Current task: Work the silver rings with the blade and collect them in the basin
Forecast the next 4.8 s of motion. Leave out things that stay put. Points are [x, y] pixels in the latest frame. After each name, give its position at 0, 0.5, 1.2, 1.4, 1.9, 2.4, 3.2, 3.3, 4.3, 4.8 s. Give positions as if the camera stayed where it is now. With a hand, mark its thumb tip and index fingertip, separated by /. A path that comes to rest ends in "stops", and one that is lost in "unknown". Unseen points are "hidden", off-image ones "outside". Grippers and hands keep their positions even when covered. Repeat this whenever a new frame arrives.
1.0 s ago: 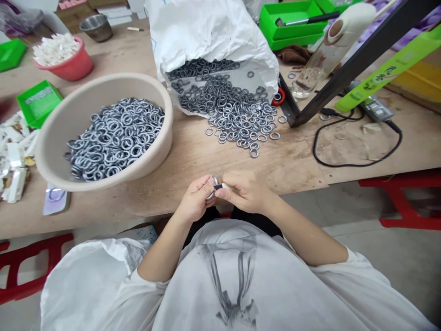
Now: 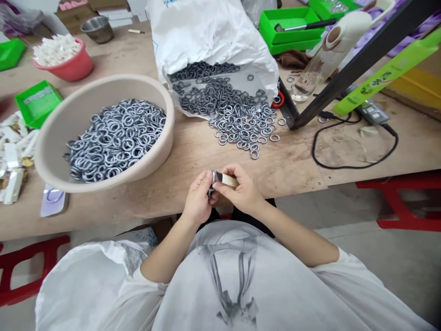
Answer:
small blade with white handle: [226, 179] [221, 187] [218, 176] [220, 143] [215, 169] [212, 175] [221, 168] [222, 170] [220, 172] [220, 142]
bunch of silver rings: [212, 188] [213, 189] [208, 197] [206, 192] [199, 188] [205, 194] [210, 189] [209, 190] [210, 197] [198, 188]
silver ring: [223, 141] [223, 141] [223, 141] [223, 141] [223, 141] [223, 141] [223, 141] [223, 141] [223, 141] [220, 157]
left hand: [214, 171]/[213, 182] [219, 173]/[213, 186] [213, 178]/[210, 190] [210, 179]/[209, 191] [201, 170]/[202, 181] [211, 175]/[209, 189] [211, 172]/[212, 183] [212, 172]/[213, 184] [216, 182]/[212, 201] [206, 177]/[206, 172]
right hand: [215, 183]/[220, 180] [214, 189]/[224, 194] [204, 180]/[212, 182] [214, 151]/[217, 149] [210, 172]/[219, 171] [210, 175]/[222, 183] [209, 173]/[213, 177] [209, 175]/[213, 175] [216, 173]/[226, 184] [214, 148]/[216, 151]

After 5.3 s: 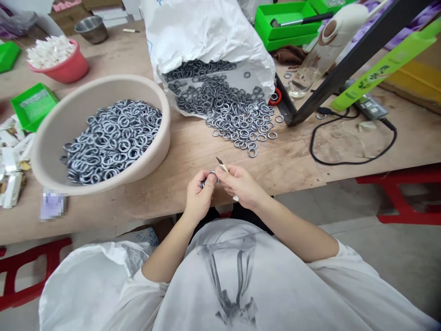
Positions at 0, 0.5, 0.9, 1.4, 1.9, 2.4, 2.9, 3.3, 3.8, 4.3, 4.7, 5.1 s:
small blade with white handle: [224, 167] [221, 185] [218, 150] [221, 140] [229, 176] [231, 158] [239, 137] [230, 163] [220, 166] [227, 166] [221, 180] [225, 160]
bunch of silver rings: [205, 183] [209, 192] [208, 198] hidden hidden hidden hidden hidden hidden hidden hidden hidden
bunch of silver rings: hidden hidden hidden [211, 146] [217, 173] [224, 185] [207, 177] [209, 180] [212, 186] [212, 184] [214, 184] [206, 182]
left hand: [215, 174]/[213, 182] [214, 176]/[212, 188] [211, 186]/[210, 200] [148, 141]/[131, 125] [219, 167]/[216, 183] [226, 176]/[221, 195] [209, 173]/[211, 170] [222, 171]/[221, 180] [221, 174]/[217, 185] [220, 175]/[213, 188] [222, 176]/[214, 191] [210, 177]/[212, 170]
right hand: [214, 169]/[219, 178] [217, 188]/[232, 194] [211, 153]/[220, 158] [209, 143]/[210, 148] [225, 179]/[227, 182] [229, 161]/[234, 171] [234, 142]/[235, 143] [216, 167]/[223, 172] [214, 172]/[217, 176] [222, 170]/[223, 177] [220, 177]/[225, 185] [224, 163]/[225, 158]

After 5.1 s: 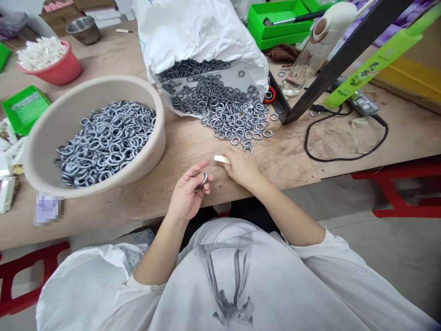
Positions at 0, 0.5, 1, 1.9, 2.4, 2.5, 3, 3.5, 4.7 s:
small blade with white handle: [221, 159] [228, 156] [232, 157] [216, 176] [223, 168] [239, 151] [239, 161] [229, 160] [246, 140]
bunch of silver rings: [203, 181] [205, 180] [213, 180] [210, 178] [218, 182] [220, 186] [209, 183] [219, 179] [205, 186]
silver ring: [248, 150] [248, 150] [248, 150] [248, 150] [248, 150] [244, 153] [224, 166] [220, 176] hidden
silver ring: [222, 162] [220, 164] [218, 166] [211, 171] hidden hidden hidden hidden hidden
left hand: [206, 176]/[208, 169] [211, 170]/[208, 166] [215, 167]/[216, 173] [215, 167]/[211, 183] [222, 172]/[216, 190] [221, 175]/[216, 193] [213, 170]/[217, 173] [225, 175]/[218, 186] [212, 176]/[213, 174]
right hand: [220, 162]/[221, 157] [227, 161]/[229, 158] [218, 162]/[222, 169] [215, 178]/[225, 188] [223, 167]/[230, 178] [236, 155]/[239, 164] [228, 162]/[228, 166] [216, 167]/[220, 174] [243, 144]/[245, 144]

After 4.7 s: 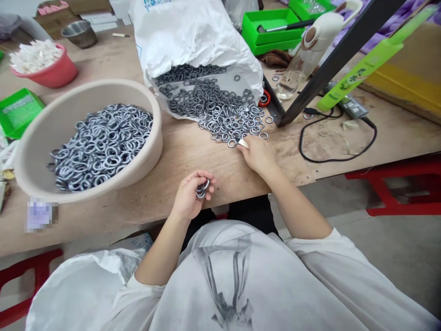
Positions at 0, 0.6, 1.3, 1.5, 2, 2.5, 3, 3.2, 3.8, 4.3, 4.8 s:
small blade with white handle: [243, 143] [225, 169] [218, 182] [220, 171] [237, 157] [225, 172] [217, 184] [234, 150] [223, 163] [215, 182] [234, 157]
bunch of silver rings: [203, 188] [210, 192] [210, 191] [216, 197] [203, 188] [210, 184] [210, 189] [210, 193] [211, 189] [209, 189] hidden
silver ring: hidden [236, 156] [236, 156] [236, 156] [227, 167] [211, 175] hidden hidden hidden hidden hidden
silver ring: hidden [231, 143] [231, 143] [231, 143] [231, 143] [231, 143] [231, 143] [231, 143] [213, 175] [212, 176] hidden
left hand: [209, 179]/[210, 176] [216, 170]/[218, 186] [217, 177]/[211, 187] [222, 186]/[216, 199] [211, 176]/[213, 179] [213, 168]/[214, 183] [214, 171]/[212, 187] [217, 178]/[217, 195] [211, 168]/[221, 181] [215, 172]/[211, 183] [93, 127]/[103, 119]
right hand: [239, 146]/[242, 146] [215, 168]/[214, 173] [214, 188]/[224, 194] [218, 172]/[227, 182] [227, 159]/[227, 164] [220, 172]/[227, 182] [212, 187]/[225, 192] [228, 153]/[232, 154] [214, 166]/[217, 172] [211, 186]/[223, 192] [233, 157]/[246, 171]

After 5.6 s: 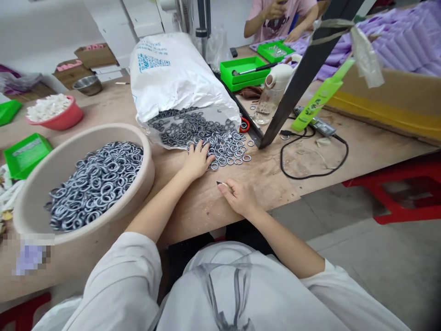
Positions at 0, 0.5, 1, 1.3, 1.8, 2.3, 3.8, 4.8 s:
small blade with white handle: [223, 184] [224, 178] [211, 190] [211, 194] [209, 196] [207, 207] [212, 194] [209, 195]
bunch of silver rings: hidden [195, 167] [198, 194] [197, 196] [196, 201] [198, 201] [194, 209] [202, 222]
left hand: [213, 155]/[209, 143] [203, 167]/[205, 167] [200, 195]/[202, 196] [200, 199]/[200, 194] [199, 200]/[200, 206] [201, 200]/[202, 203] [197, 198]/[197, 210] [204, 211]/[204, 227]
right hand: [219, 184]/[227, 195] [222, 179]/[225, 188] [199, 197]/[205, 195] [199, 200]/[198, 192] [203, 199]/[207, 203] [201, 211]/[212, 210] [207, 203]/[206, 198] [206, 198]/[219, 206]

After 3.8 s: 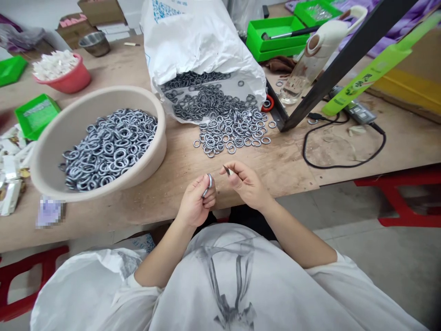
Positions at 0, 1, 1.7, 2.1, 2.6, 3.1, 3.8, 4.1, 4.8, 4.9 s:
small blade with white handle: [229, 171] [223, 173] [227, 169] [222, 172] [216, 185] [211, 153] [222, 173] [216, 184] [206, 149] [207, 148]
bunch of silver rings: [207, 185] [216, 198] [206, 191] [211, 194] [211, 185] [196, 194] [210, 190] [209, 190] [194, 195] [187, 194]
left hand: [212, 173]/[210, 186] [220, 185]/[217, 203] [208, 171]/[212, 180] [219, 178]/[215, 195] [216, 177]/[211, 195] [203, 183]/[207, 180] [217, 177]/[214, 191] [215, 176]/[211, 190] [199, 185]/[201, 180] [191, 182]/[194, 184]
right hand: [224, 178]/[220, 175] [221, 175]/[232, 186] [217, 172]/[218, 181] [210, 178]/[216, 180] [212, 189]/[225, 196] [210, 157]/[212, 152] [209, 178]/[211, 175] [212, 185]/[225, 193] [207, 153]/[209, 149] [209, 152]/[211, 151]

